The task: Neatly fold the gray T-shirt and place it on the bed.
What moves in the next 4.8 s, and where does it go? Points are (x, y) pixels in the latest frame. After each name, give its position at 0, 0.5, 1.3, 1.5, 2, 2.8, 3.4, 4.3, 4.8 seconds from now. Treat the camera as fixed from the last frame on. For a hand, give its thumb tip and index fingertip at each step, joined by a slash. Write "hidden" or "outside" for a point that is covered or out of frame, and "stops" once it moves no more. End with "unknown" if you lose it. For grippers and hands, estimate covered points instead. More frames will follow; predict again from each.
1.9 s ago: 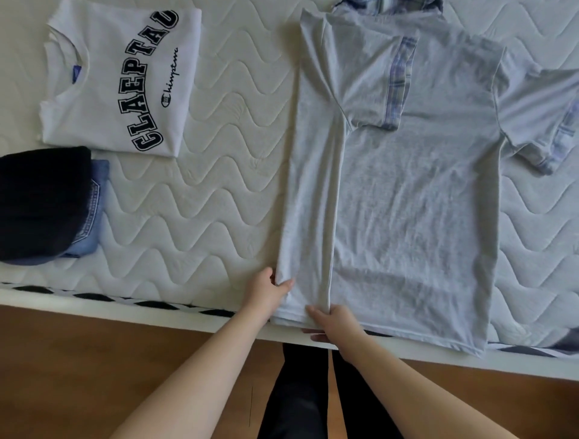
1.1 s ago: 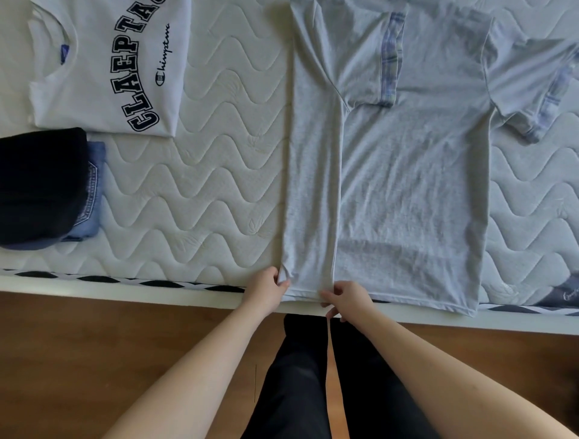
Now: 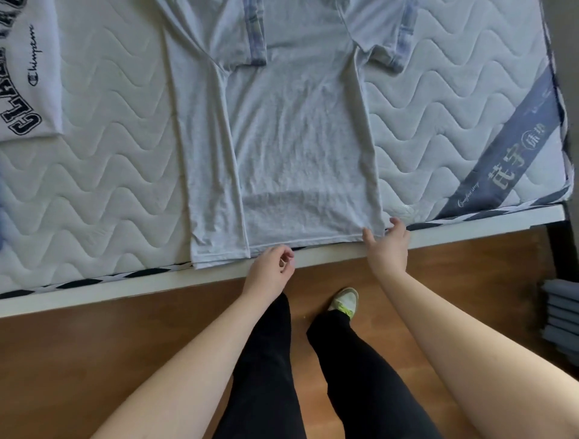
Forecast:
gray T-shirt with plaid collar: (282, 109) (299, 115) (291, 96) (295, 96) (299, 78) (269, 88) (250, 103) (247, 108) (241, 98)
left hand: (292, 260)/(293, 261) (323, 248)/(325, 233) (339, 147)/(336, 149) (360, 91)/(357, 92) (407, 58)/(419, 42) outside (234, 40)/(227, 2) (233, 71)/(232, 66) (267, 176)/(276, 176)
right hand: (365, 229)/(387, 223) (387, 229)/(383, 238) (374, 196)/(394, 186) (375, 172)/(387, 167) (368, 153)/(375, 150) (327, 157)/(328, 156) (319, 219)/(307, 202) (291, 239)/(292, 212) (292, 251)/(286, 229)

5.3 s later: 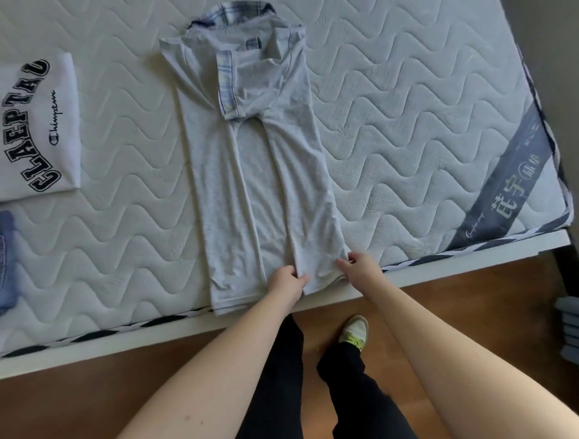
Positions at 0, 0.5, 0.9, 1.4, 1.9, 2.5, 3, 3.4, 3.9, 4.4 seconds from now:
gray T-shirt with plaid collar: (258, 154) (262, 159) (261, 158) (253, 149) (257, 149) (255, 136) (255, 135) (253, 126) (259, 139) (258, 134)
left hand: (306, 274)/(303, 277) (307, 281)/(301, 277) (299, 285)/(298, 292) (279, 211)/(278, 217) (272, 57)/(269, 54) (279, 33)/(274, 35) (278, 44)/(271, 40) (232, 16)/(233, 18) (169, 60)/(175, 54) (185, 52)/(178, 52)
right hand: (335, 259)/(344, 265) (345, 262)/(350, 257) (348, 270)/(357, 270) (335, 205)/(339, 201) (318, 96)/(320, 90) (289, 33)/(287, 20) (297, 33)/(308, 35) (296, 34)/(301, 28) (224, 43)/(226, 44) (237, 44)/(248, 45)

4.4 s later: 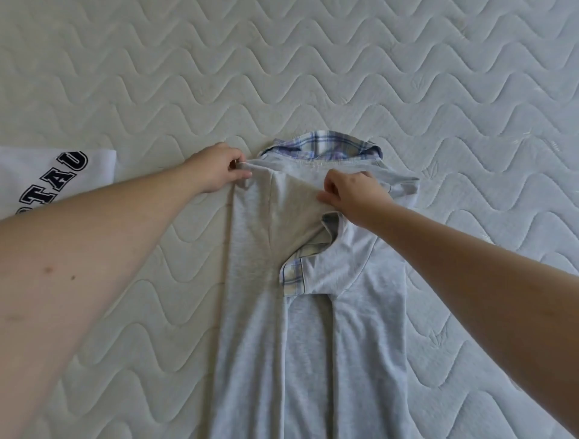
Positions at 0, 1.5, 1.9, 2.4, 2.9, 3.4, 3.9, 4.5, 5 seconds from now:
gray T-shirt with plaid collar: (315, 299) (320, 303) (322, 300) (322, 307) (320, 313) (319, 311) (320, 310) (318, 307) (311, 308)
left hand: (248, 174)/(241, 169) (339, 228)/(357, 201) (335, 213)/(331, 203) (349, 270)/(341, 253) (342, 295)/(339, 276) (342, 315)/(334, 284) (306, 284)/(310, 286) (290, 229)/(259, 219) (271, 205)/(265, 206)
right hand: (317, 191)/(330, 191) (394, 212)/(384, 217) (415, 203)/(407, 204) (411, 195)/(409, 201) (394, 195)/(392, 199) (396, 189)/(393, 194) (332, 184)/(338, 201) (403, 204)/(411, 195) (388, 215)/(415, 195)

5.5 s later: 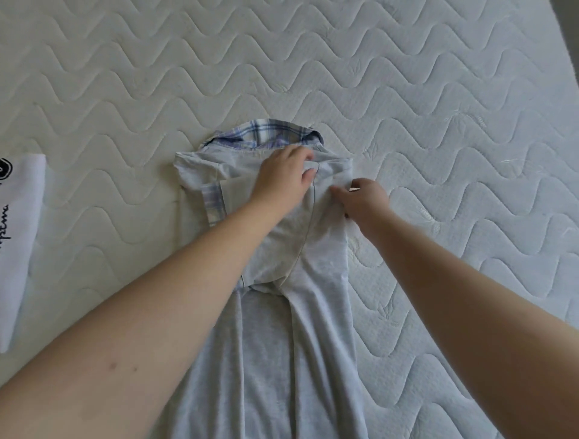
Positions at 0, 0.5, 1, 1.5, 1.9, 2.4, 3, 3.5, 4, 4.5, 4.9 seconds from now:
gray T-shirt with plaid collar: (267, 294) (271, 287) (271, 286) (272, 284) (270, 291) (266, 318) (263, 335) (267, 356) (265, 366) (265, 366) (271, 431)
left hand: (311, 165)/(308, 156) (329, 141)/(327, 149) (336, 145)/(332, 144) (331, 129)/(341, 124) (326, 218)/(336, 189) (317, 410)/(293, 383) outside outside outside outside outside
right hand: (333, 183)/(342, 185) (340, 200)/(357, 190) (330, 243)/(341, 253) (335, 246)/(345, 259) (331, 259)/(341, 262) (340, 384)/(357, 405) outside outside outside outside outside

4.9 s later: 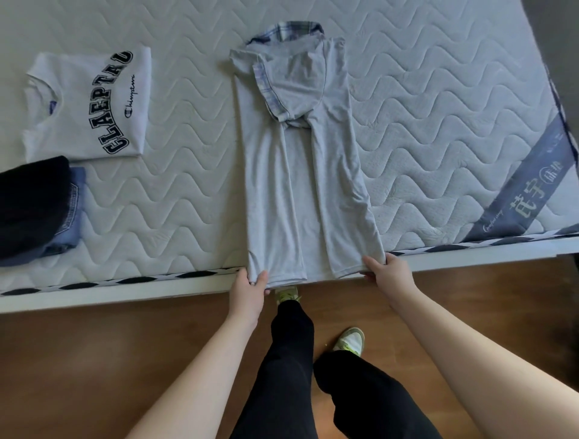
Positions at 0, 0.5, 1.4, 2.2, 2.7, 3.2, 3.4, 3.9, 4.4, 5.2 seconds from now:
gray T-shirt with plaid collar: (303, 149) (312, 193) (282, 149) (294, 111) (297, 140) (298, 131) (300, 140) (300, 145) (296, 84) (298, 99)
left hand: (263, 270)/(263, 271) (275, 340)/(279, 332) (232, 227)/(228, 219) (239, 80)/(248, 68) (249, 89)/(262, 83) (267, 85)/(272, 73) (272, 90)/(276, 79) (272, 115)/(271, 105) (255, 60)/(247, 48) (264, 143)/(266, 142)
right hand: (363, 259)/(363, 262) (392, 323)/(393, 315) (384, 196)/(375, 186) (340, 57)/(328, 58) (335, 71)/(326, 74) (332, 76)/(329, 69) (331, 78)/(330, 78) (322, 110)/(326, 98) (332, 49)/(337, 38) (343, 141)/(334, 132)

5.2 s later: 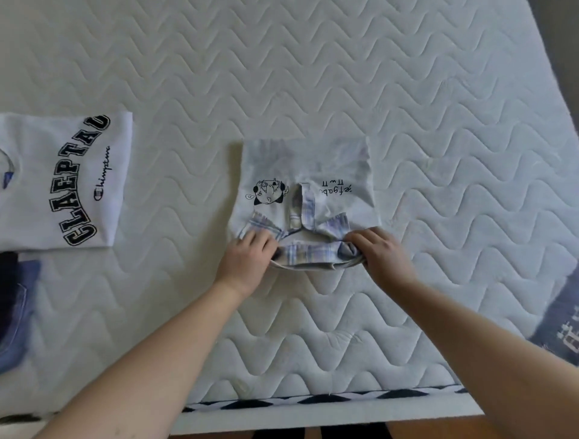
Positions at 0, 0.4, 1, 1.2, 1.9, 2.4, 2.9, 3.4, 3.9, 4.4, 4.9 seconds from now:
gray T-shirt with plaid collar: (305, 199) (308, 217) stops
left hand: (261, 251)/(264, 248) (262, 305)/(264, 283) (271, 291)/(275, 285) (263, 280)/(268, 270) (282, 307)/(286, 290) (271, 262)/(267, 241) (281, 260)/(299, 245) (274, 253)/(280, 246) (282, 262)/(289, 261) (256, 256)/(247, 255) (263, 281)/(254, 277)
right hand: (359, 253)/(347, 242) (376, 303)/(360, 276) (346, 272)/(354, 270) (357, 258)/(356, 263) (335, 273)/(348, 279) (355, 237)/(366, 231) (328, 281)/(325, 262) (328, 255)/(329, 254) (323, 255)/(325, 257) (328, 261)/(325, 246) (272, 255)/(278, 240)

